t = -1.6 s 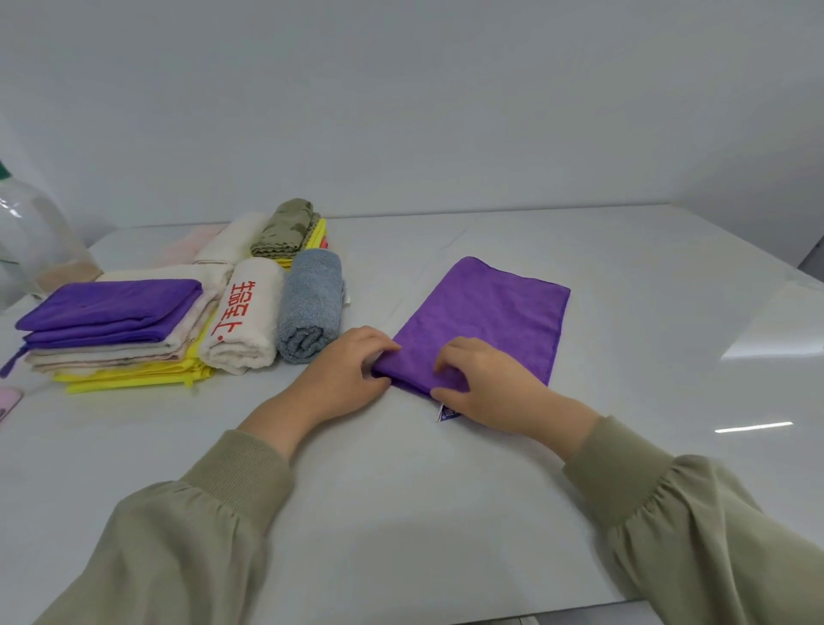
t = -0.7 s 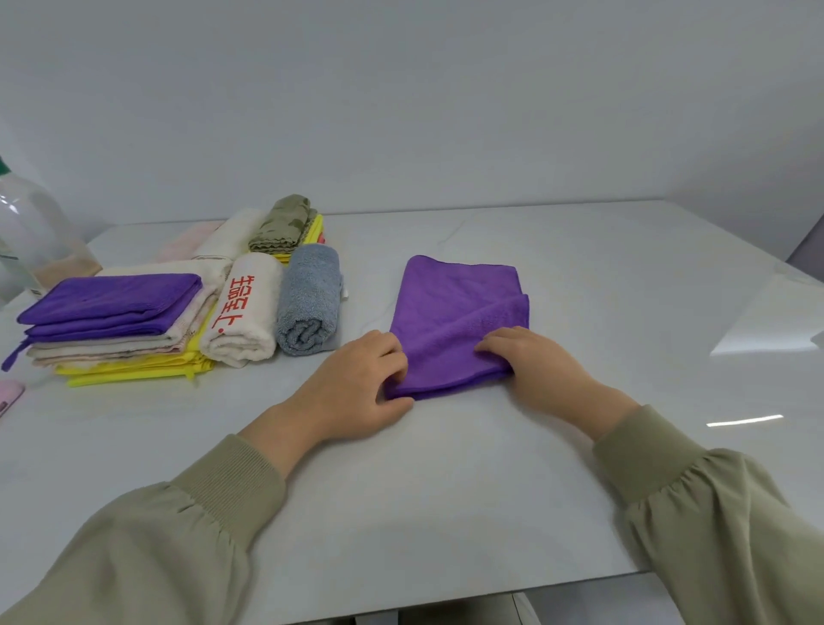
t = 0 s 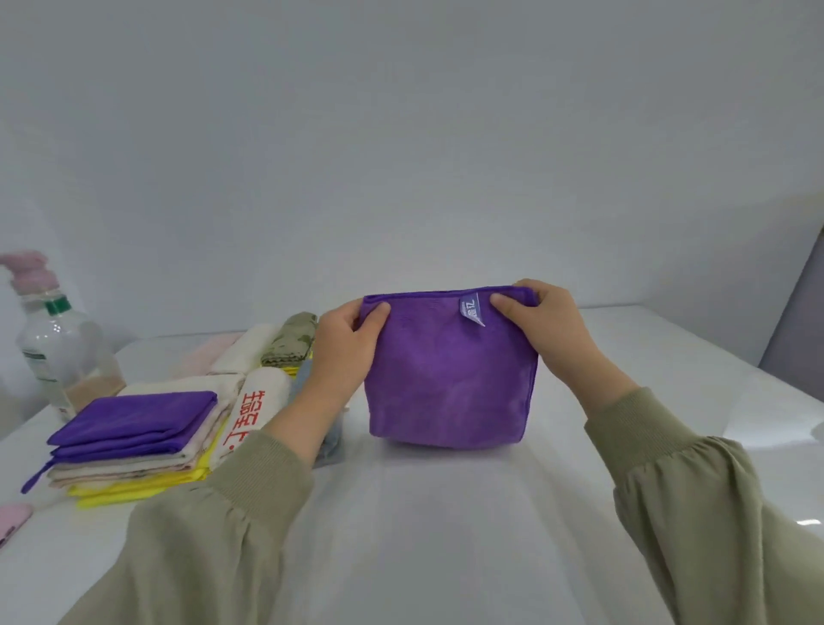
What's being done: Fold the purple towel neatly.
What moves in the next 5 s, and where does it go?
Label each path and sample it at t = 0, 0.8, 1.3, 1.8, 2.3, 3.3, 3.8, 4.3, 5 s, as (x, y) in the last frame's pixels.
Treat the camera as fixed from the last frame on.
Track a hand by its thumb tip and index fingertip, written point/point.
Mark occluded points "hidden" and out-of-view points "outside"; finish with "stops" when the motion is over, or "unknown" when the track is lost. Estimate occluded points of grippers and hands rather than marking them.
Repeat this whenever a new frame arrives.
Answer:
purple microfiber towel: (451, 369) (415, 363) (405, 370) (401, 366) (430, 365) (456, 409) stops
left hand: (384, 304)/(395, 314) (333, 258)/(345, 288) (335, 260)/(353, 279) (336, 264)/(351, 284) (354, 294)/(374, 283) (496, 470)/(479, 418) (417, 448)/(421, 435) (392, 451)/(400, 445) (374, 454)/(378, 461)
right hand: (491, 296)/(497, 309) (488, 286)/(481, 277) (483, 306)/(500, 304) (491, 291)/(491, 298) (519, 278)/(506, 280) (558, 406)/(554, 413) (566, 414)/(558, 394) (556, 418)/(541, 409) (565, 414)/(552, 409)

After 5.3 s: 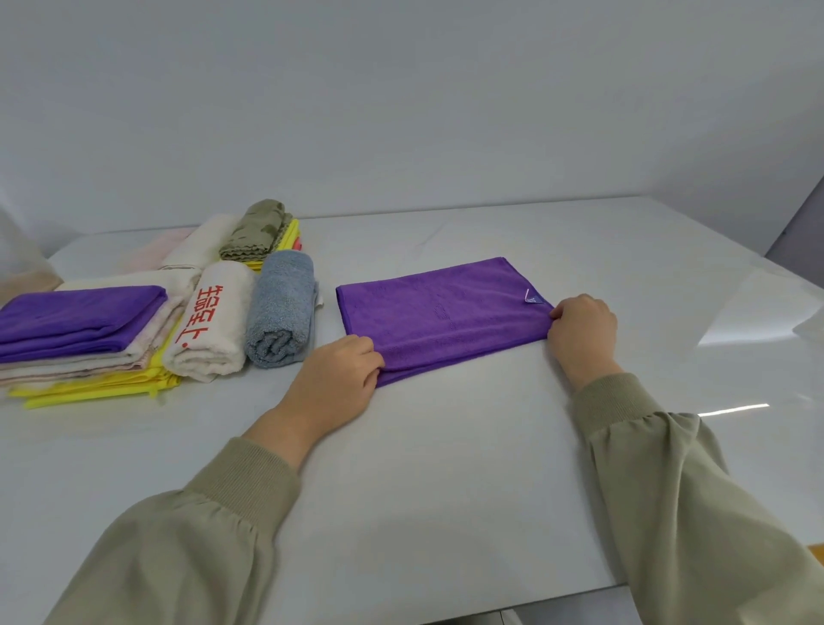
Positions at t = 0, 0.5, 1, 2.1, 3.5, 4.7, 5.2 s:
purple microfiber towel: (443, 316) (453, 324) (467, 324) (457, 324) (445, 373) (441, 375) (432, 316)
left hand: (373, 361)/(375, 373) (417, 398)/(432, 399) (367, 336)/(368, 305) (394, 342)/(365, 356) (373, 285)/(364, 270) (380, 260)/(381, 258) (367, 236)/(370, 233)
right hand: (571, 321)/(558, 319) (570, 315)/(566, 300) (422, 369)/(425, 330) (443, 390)/(427, 345) (484, 267)/(484, 264) (441, 290)/(445, 285) (455, 251)/(462, 250)

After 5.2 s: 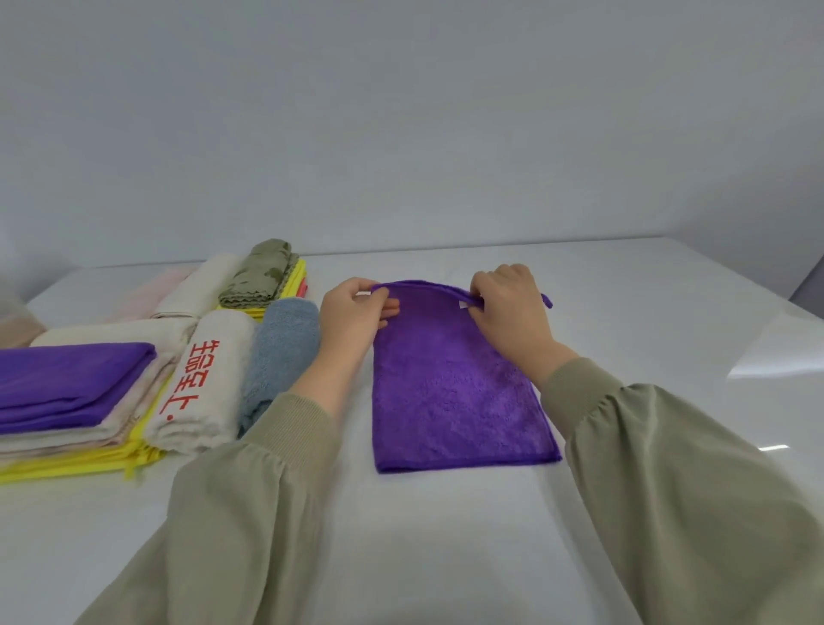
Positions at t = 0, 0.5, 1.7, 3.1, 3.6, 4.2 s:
purple microfiber towel: (451, 380) (447, 406) (452, 424) (431, 391) (433, 390) (443, 424)
left hand: (380, 289)/(383, 286) (386, 365)/(388, 378) (379, 440)/(391, 457) (420, 438)/(411, 438) (420, 435)/(412, 436) (406, 416)/(389, 374)
right hand: (476, 306)/(484, 306) (508, 377)/(499, 376) (501, 452)/(497, 458) (491, 413)/(480, 419) (537, 439)/(522, 442) (419, 397)/(420, 365)

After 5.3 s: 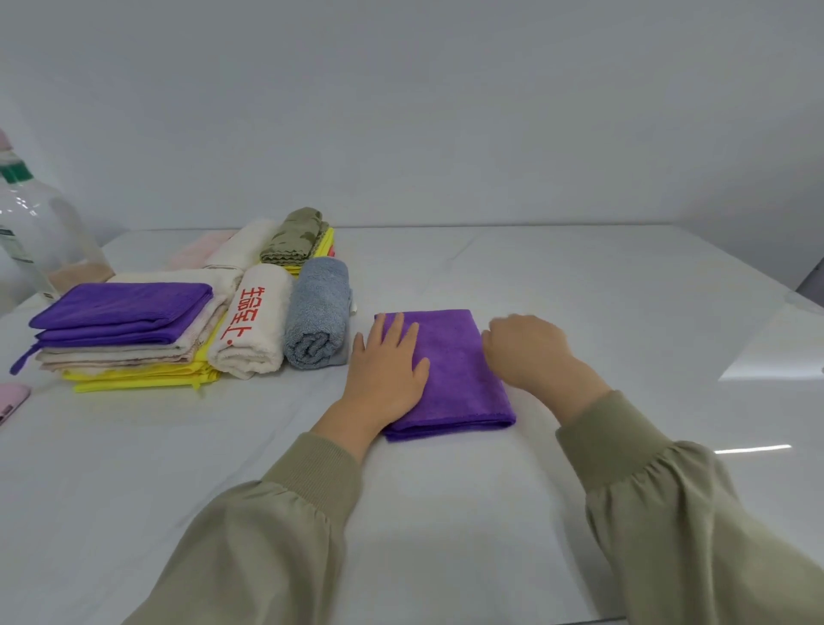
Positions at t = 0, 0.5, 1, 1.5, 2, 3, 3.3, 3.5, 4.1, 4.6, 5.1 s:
purple microfiber towel: (442, 371) (439, 373) (448, 373) (446, 369) (447, 369) (449, 372) (441, 365) (436, 355) (434, 329) (441, 300) (457, 383)
left hand: (423, 352)/(411, 320) (423, 361)/(397, 324) (430, 370)/(404, 321) (404, 336)/(379, 316) (404, 323)/(409, 312) (402, 308)/(413, 306) (396, 293)/(406, 289) (397, 279)/(401, 272) (386, 249)/(392, 239) (385, 237)/(389, 240) (397, 316)/(401, 290)
right hand: (491, 326)/(499, 338) (454, 343)/(469, 320) (461, 344)/(467, 330) (468, 346)/(456, 312) (476, 292)/(459, 299) (459, 316)/(447, 299) (444, 298)/(475, 312) (453, 273)/(493, 288) (460, 248)/(466, 255) (484, 229)/(481, 238) (472, 318)/(474, 319)

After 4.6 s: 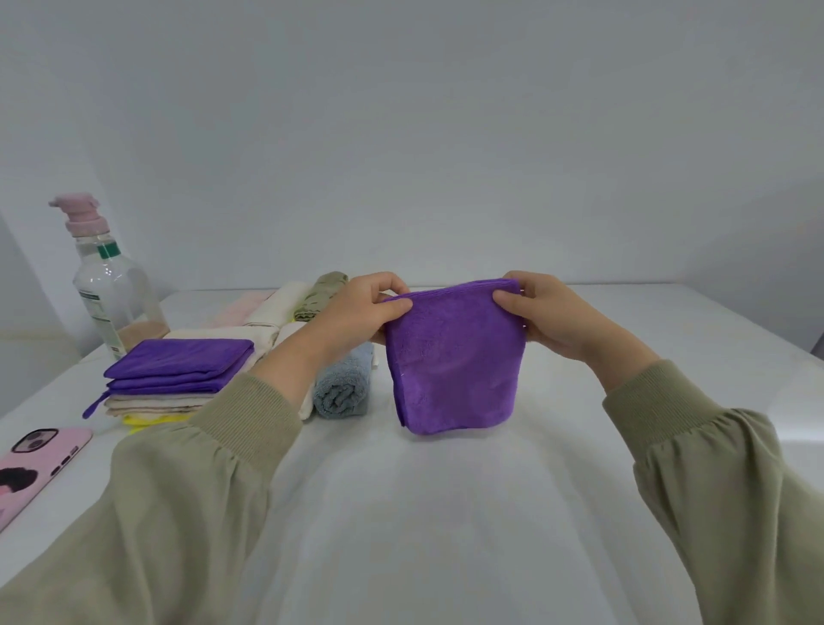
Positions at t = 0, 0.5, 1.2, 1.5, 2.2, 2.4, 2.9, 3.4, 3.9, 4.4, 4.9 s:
purple microfiber towel: (455, 357) (469, 433) (469, 431) (469, 427) (472, 416) (467, 415) (454, 409) (457, 419) (464, 424) stops
left hand: (407, 303)/(410, 306) (415, 370)/(419, 346) (419, 389)/(411, 382) (424, 395)/(413, 371) (424, 395)/(424, 398) (415, 391)/(417, 400) (407, 362)/(419, 380) (417, 422)/(428, 393) (456, 429)/(446, 420) (425, 437)/(434, 445) (448, 399)/(441, 399)
right hand: (490, 296)/(488, 304) (484, 373)/(486, 373) (502, 387)/(511, 391) (489, 394)/(494, 396) (497, 383)/(491, 375) (507, 385)/(509, 396) (503, 376)/(492, 382) (495, 418)/(479, 395) (489, 421)/(475, 415) (522, 439)/(503, 437) (476, 394)/(483, 405)

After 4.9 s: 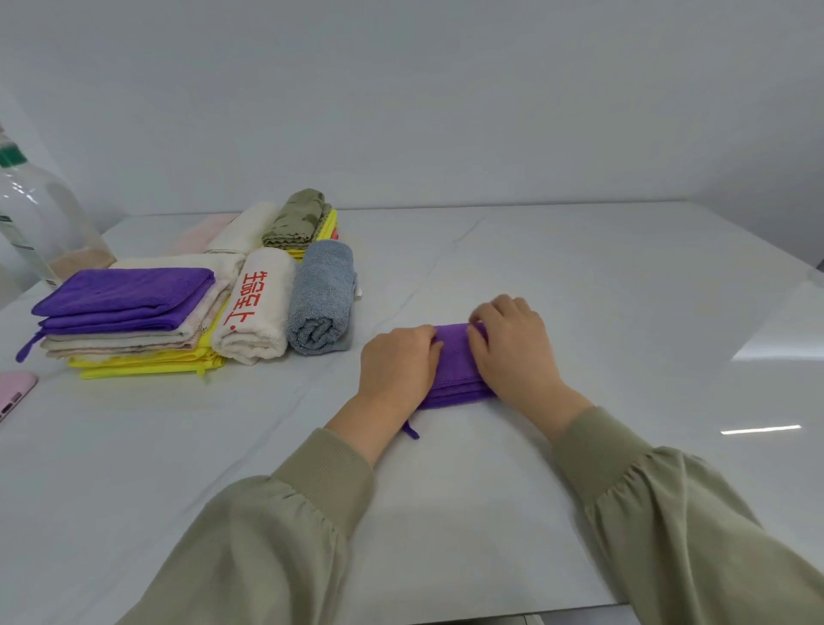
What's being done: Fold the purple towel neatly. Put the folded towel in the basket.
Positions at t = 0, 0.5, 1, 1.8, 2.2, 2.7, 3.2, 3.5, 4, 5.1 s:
purple microfiber towel: (456, 365) (461, 367) (437, 312) (158, 251) (167, 276) (163, 302) (130, 283) stops
left hand: (440, 331)/(433, 331) (441, 354)/(402, 329) (393, 290)/(395, 292) (85, 237)/(90, 232) (121, 252)/(131, 245) (128, 300)/(154, 270) (177, 254)/(161, 186) (242, 228)/(205, 121) (318, 187)/(284, 115) (736, 145)/(730, 59)
right hand: (472, 324)/(479, 336) (483, 354)/(503, 344) (471, 295)/(458, 274) (176, 236)/(182, 240) (183, 262)/(175, 227) (160, 302)/(182, 270) (225, 250)/(240, 203) (314, 208)/(326, 146) (368, 166)/(380, 131) (794, 115)/(814, 84)

